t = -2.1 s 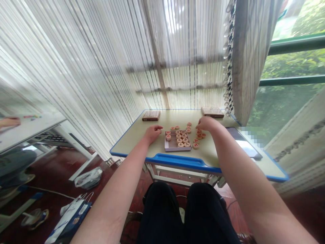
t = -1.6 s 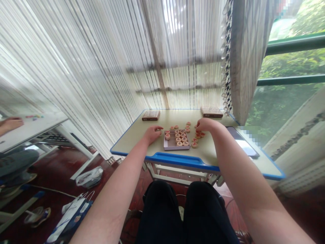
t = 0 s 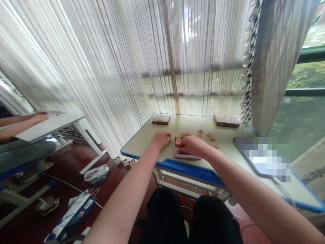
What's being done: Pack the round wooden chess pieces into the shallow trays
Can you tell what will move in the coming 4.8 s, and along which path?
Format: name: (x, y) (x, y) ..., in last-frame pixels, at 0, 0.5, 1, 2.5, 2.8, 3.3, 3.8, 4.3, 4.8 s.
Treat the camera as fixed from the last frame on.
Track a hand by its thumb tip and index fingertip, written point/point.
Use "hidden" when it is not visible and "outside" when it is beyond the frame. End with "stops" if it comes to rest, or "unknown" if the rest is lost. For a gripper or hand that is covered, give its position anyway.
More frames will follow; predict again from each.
round wooden chess piece: hidden hidden hidden hidden (200, 136) (201, 138) (201, 138) (198, 135) (177, 143)

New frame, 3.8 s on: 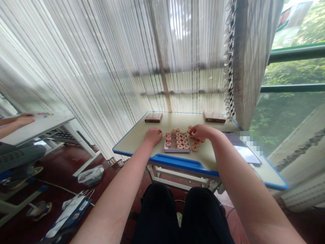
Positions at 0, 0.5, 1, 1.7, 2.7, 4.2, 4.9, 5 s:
round wooden chess piece: (191, 134) (188, 131) (168, 139) stops
right hand: (193, 138)/(190, 134) (187, 134)/(187, 133) (167, 143)/(167, 142) (167, 144)/(167, 142) (168, 142)/(168, 141) (202, 136)/(201, 134) (200, 133)/(200, 130) (199, 133)/(200, 131)

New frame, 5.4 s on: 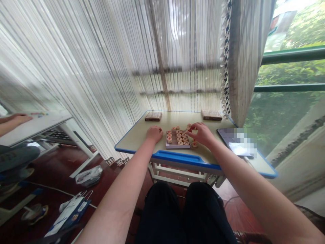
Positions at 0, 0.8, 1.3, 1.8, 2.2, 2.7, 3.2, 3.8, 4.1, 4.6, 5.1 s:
round wooden chess piece: (188, 130) (188, 128) (170, 143) stops
right hand: (189, 132)/(192, 131) (189, 128)/(188, 123) (168, 145)/(167, 142) (169, 144)/(167, 144) (169, 145)/(166, 144) (172, 145)/(169, 144) (172, 147)/(169, 146) (170, 146)/(173, 146) (171, 144)/(173, 145) (196, 116)/(193, 114) (188, 125)/(186, 123)

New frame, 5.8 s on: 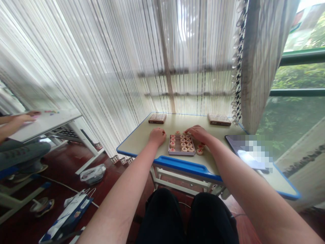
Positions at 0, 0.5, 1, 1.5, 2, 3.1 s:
round wooden chess piece: (186, 133) (193, 132) (194, 132) (175, 147) (173, 147) hidden
right hand: (190, 130)/(186, 133) (195, 133)/(193, 133) (192, 133)/(195, 133) (174, 153)/(175, 149) (171, 150)/(175, 148) (201, 134)/(204, 132)

